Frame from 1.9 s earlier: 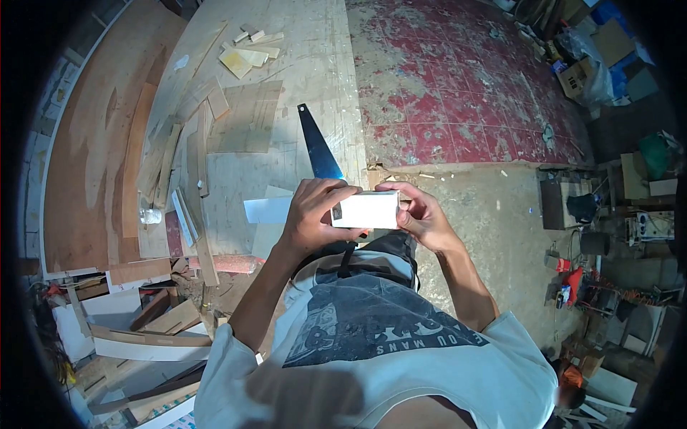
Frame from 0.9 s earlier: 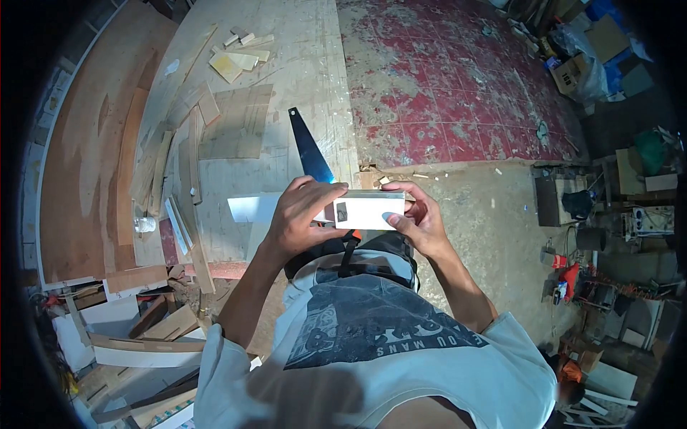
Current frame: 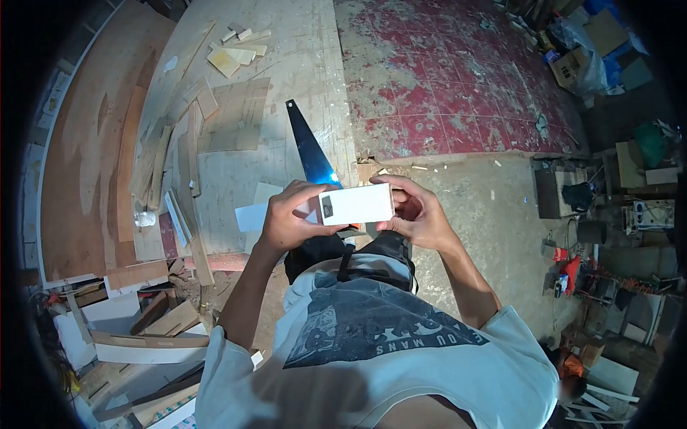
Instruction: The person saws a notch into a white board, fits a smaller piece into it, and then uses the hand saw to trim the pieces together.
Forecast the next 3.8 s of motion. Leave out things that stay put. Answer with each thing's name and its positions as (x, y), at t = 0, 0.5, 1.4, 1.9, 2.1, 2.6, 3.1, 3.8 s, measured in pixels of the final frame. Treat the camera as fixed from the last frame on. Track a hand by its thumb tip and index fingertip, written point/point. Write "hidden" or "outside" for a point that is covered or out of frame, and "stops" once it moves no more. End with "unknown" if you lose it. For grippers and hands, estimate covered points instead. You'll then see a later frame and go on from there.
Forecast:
long white board with short white block stacked on it: (330, 208) (324, 213) (329, 212) (329, 199) (327, 197) (326, 184) (323, 179) (317, 189)
left hand: (336, 226)/(332, 186) (332, 230)/(324, 192) (335, 230)/(330, 191) (332, 298)/(363, 256) (323, 342)/(354, 333) (349, 227)/(351, 217) (343, 194)/(334, 179) (341, 201)/(338, 185)
right hand: (378, 226)/(374, 181) (373, 228)/(371, 181) (374, 221)/(374, 187) (386, 215)/(386, 182) (390, 207)/(390, 179) (394, 198)/(393, 171) (387, 195)/(385, 173) (374, 199)/(384, 168)

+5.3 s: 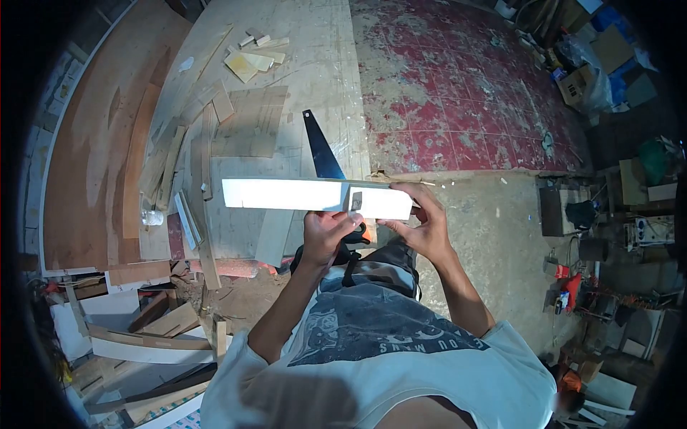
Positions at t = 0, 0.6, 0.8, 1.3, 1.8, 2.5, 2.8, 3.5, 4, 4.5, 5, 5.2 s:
long white board with short white block stacked on it: (331, 196) (327, 193) (338, 187) (384, 209) (379, 225) (359, 216) (368, 219) (371, 230) (364, 239) (349, 232) (342, 227) (344, 221)
left hand: (353, 216)/(347, 194) (355, 215)/(342, 186) (354, 204)/(352, 191) (390, 229)/(390, 187) (395, 243)/(389, 204) (379, 242)/(371, 186) (381, 235)/(378, 197) (379, 248)/(381, 211) (370, 234)/(375, 222) (366, 215)/(370, 212) (357, 216)/(361, 212) (360, 227)/(355, 219)
right hand: (382, 222)/(392, 186) (393, 199)/(398, 171) (389, 197)/(397, 173) (385, 212)/(400, 191) (379, 225)/(387, 206) (415, 204)/(414, 195) (405, 212)/(409, 198) (405, 246)/(414, 210) (396, 230)/(404, 192) (398, 208)/(402, 174) (388, 214)/(395, 179) (385, 215)/(385, 190)

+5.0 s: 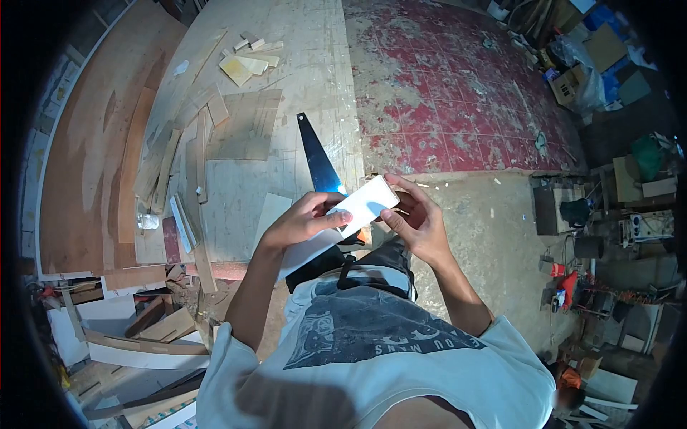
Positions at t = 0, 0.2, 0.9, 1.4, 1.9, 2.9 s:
long white board with short white block stacked on it: (337, 226) (338, 221) (343, 212) (341, 221) (343, 223) (344, 226)
left hand: (351, 215)/(356, 211) (354, 225)/(349, 219) (361, 223)/(343, 211) (345, 207)/(351, 205) (346, 211)/(340, 217) (345, 212)/(333, 218)
right hand: (382, 212)/(388, 178) (379, 213)/(379, 189) (388, 211)/(389, 193) (388, 203)/(386, 195) (391, 207)/(390, 196) (392, 209)/(392, 189)

